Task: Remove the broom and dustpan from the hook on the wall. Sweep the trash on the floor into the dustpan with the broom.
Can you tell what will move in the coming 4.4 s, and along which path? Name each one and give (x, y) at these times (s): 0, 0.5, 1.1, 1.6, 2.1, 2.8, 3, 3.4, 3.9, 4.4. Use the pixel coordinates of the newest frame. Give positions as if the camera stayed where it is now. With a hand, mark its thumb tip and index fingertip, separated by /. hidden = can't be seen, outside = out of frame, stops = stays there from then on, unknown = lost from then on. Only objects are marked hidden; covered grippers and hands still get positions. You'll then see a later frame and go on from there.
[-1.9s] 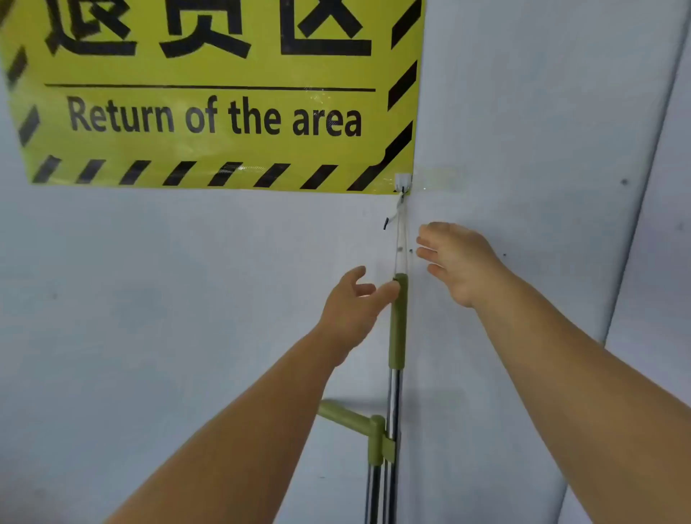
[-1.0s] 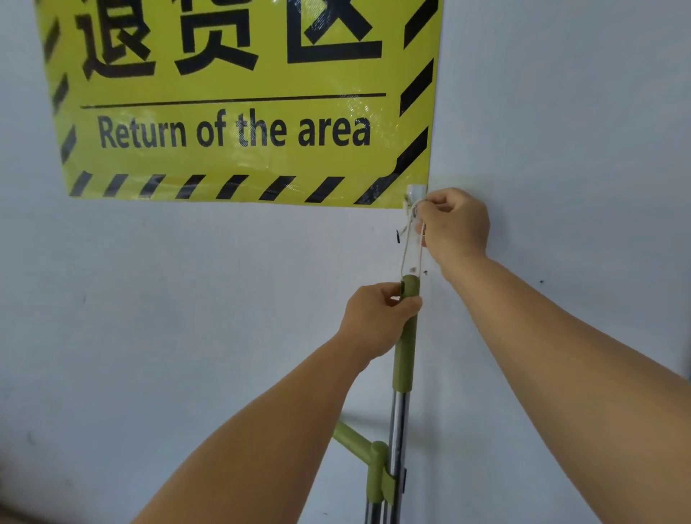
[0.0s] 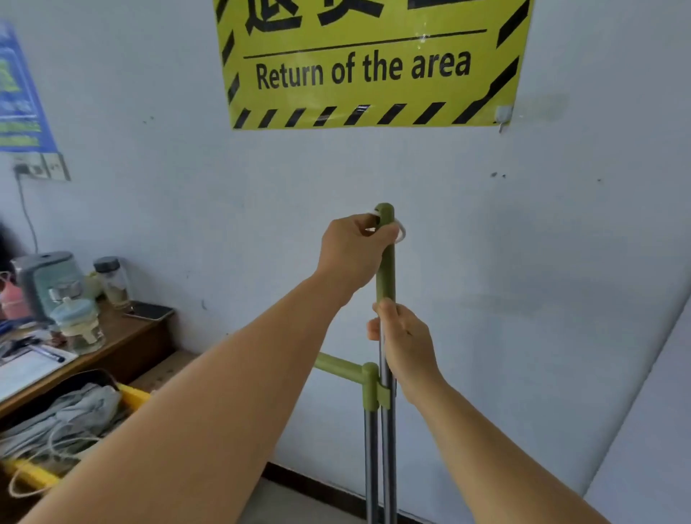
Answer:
green broom: (389, 416) outside outside hidden hidden hidden hidden hidden hidden hidden
green long-handled dustpan: (371, 454) outside outside hidden hidden hidden hidden hidden hidden hidden
left hand: (397, 226)/(399, 230) (174, 349)/(189, 381) outside unknown
right hand: (387, 297)/(369, 311) (233, 371)/(205, 401) unknown

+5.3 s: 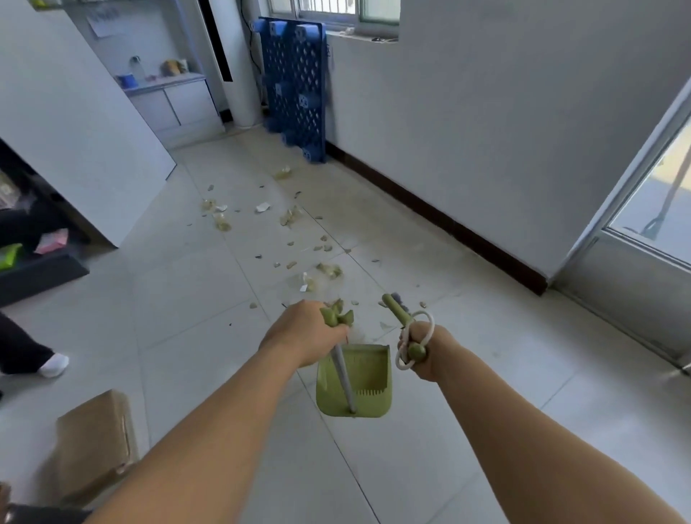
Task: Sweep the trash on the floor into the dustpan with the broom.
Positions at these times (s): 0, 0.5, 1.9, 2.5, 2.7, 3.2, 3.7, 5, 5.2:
green broom: (402, 317) (371, 258) (254, 177) (267, 209) (253, 209) (227, 159) (207, 164) (155, 180) (146, 183)
green long-handled dustpan: (352, 378) (272, 266) (209, 159) (209, 159) (214, 155) (192, 142) (171, 142) (148, 148) (144, 150)
trash (paper, plastic and shell scraps): (313, 270) (313, 270) (313, 270) (313, 270) (313, 270) (300, 241) (287, 240) stops
left hand: (346, 325)/(328, 335) (283, 236)/(267, 238) (217, 144)/(210, 147) (217, 145)/(210, 145) (220, 141)/(216, 142) (199, 131)/(194, 131) (181, 132)/(176, 130) (159, 141)/(157, 139) (156, 142)/(155, 141)
right hand: (411, 348)/(404, 326) (365, 282)/(365, 276) (253, 190)/(248, 184) (257, 218)/(252, 216) (245, 207)/(240, 203) (214, 164)/(210, 159) (197, 174)/(193, 172) unknown

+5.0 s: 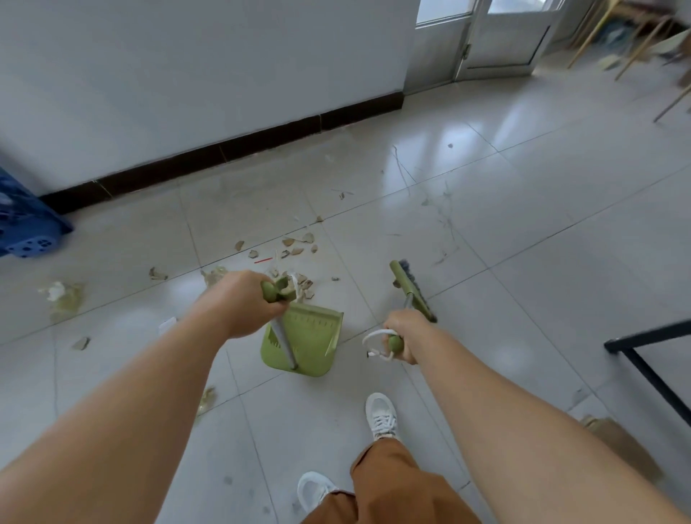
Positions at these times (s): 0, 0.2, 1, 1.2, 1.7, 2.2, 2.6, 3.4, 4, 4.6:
green broom: (422, 304) (429, 322) (303, 252) (311, 198) (321, 127) (297, 158) (243, 226) (120, 293) outside outside
green long-handled dustpan: (299, 338) (303, 350) (221, 328) (214, 285) (223, 163) (214, 157) (173, 221) (5, 446) outside outside
trash (paper, plastic and shell scraps): (297, 281) (297, 281) (297, 281) (297, 281) (297, 281) (297, 281) (269, 279) (174, 410) stops
left hand: (288, 300)/(271, 312) (293, 309)/(275, 320) (206, 275)/(186, 290) (194, 228)/(176, 239) (204, 131)/(188, 138) (196, 131)/(182, 138) (144, 184)/(129, 199) outside outside outside

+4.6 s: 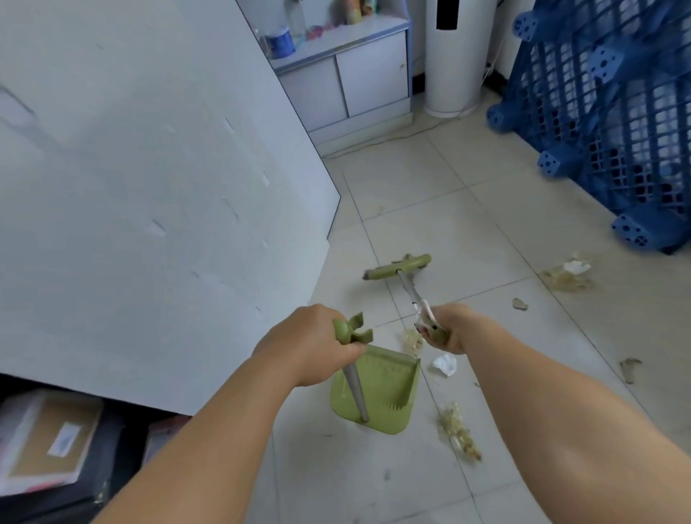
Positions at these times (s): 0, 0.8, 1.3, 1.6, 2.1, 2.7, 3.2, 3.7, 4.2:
green broom: (411, 290) outside outside outside outside outside outside (639, 331) (625, 216)
green long-handled dustpan: (373, 387) outside outside outside outside outside outside (520, 417) (549, 244)
trash (paper, plastic and shell scraps): (458, 430) outside outside outside outside hidden (610, 519) stops
left hand: (361, 342)/(334, 351) outside outside outside outside outside outside (519, 353)/(486, 357) (543, 218)/(525, 218)
right hand: (421, 317)/(423, 319) outside outside outside outside unknown

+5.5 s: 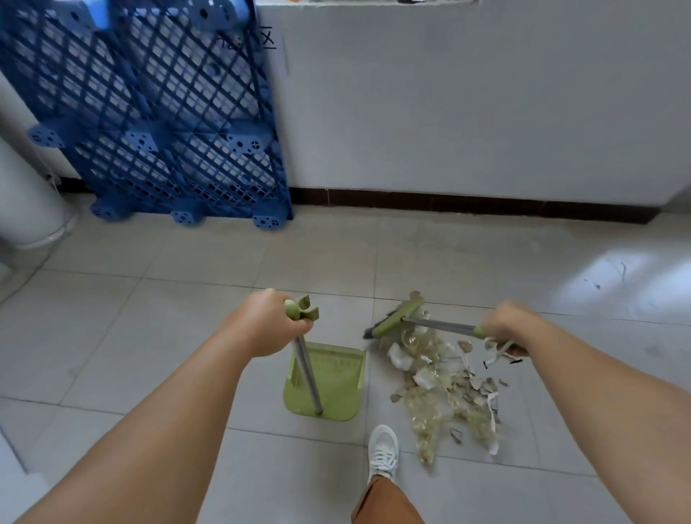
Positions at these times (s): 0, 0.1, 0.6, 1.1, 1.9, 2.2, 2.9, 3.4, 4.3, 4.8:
green broom: (434, 324) (440, 307) (453, 263) (452, 264) (405, 310) (434, 289) (505, 264) (490, 284) (463, 306) (450, 323)
green long-handled dustpan: (323, 379) (335, 363) (368, 273) (348, 277) (289, 304) (311, 288) (420, 206) (429, 213) (360, 203) (363, 215)
left hand: (308, 320)/(291, 328) (320, 306)/(303, 313) (356, 239)/(343, 244) (347, 233)/(333, 234) (303, 258)/(285, 257) (325, 241)/(307, 240) (425, 177)/(411, 174) (438, 177)/(430, 171) (388, 176)/(383, 170) (386, 186)/(385, 180)
right hand: (493, 335)/(499, 346) (496, 319)/(504, 333) (486, 283)/(490, 288) (502, 280)/(503, 293) (451, 327)/(452, 334) (486, 327)/(483, 342) (504, 291)/(501, 301) (470, 307)/(461, 316) (427, 332)/(426, 338) (417, 340)/(418, 331)

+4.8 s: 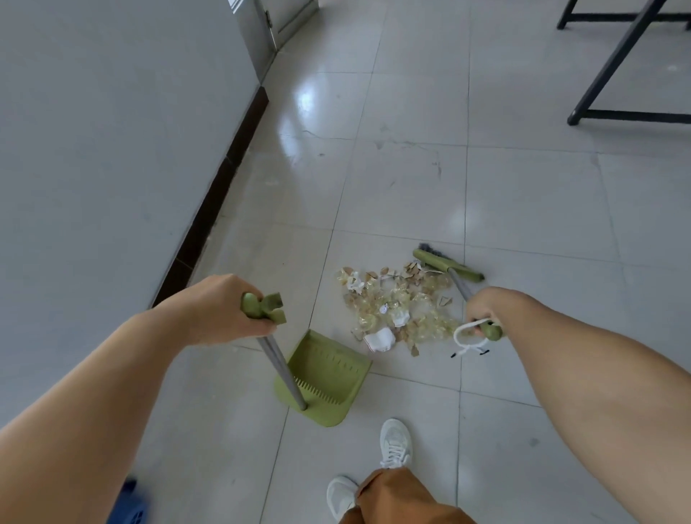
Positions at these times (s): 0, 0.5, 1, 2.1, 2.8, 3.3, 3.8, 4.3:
green broom: (460, 284) (413, 300) (361, 371) (347, 312) (340, 297) (343, 410) (381, 433) (446, 465)
green long-handled dustpan: (321, 376) (333, 369) (314, 383) (287, 408) (287, 370) (265, 431) (267, 463) (285, 512)
trash (paper, plastic and shell scraps): (395, 307) (382, 310) (382, 352) (330, 369) (330, 369) (306, 407) (320, 436) (337, 467)
left hand: (275, 328)/(260, 328) (308, 330)/(296, 334) (315, 335)/(299, 339) (264, 365)/(253, 372) (251, 359)/(242, 363) (243, 402)/(235, 406) (235, 436)/(227, 432) (246, 467)/(249, 446)
right hand: (474, 326)/(473, 322) (432, 343)/(432, 358) (407, 440)/(413, 453) (384, 344)/(400, 348) (379, 327)/(382, 326) (387, 468)/(396, 448) (427, 515)/outside outside

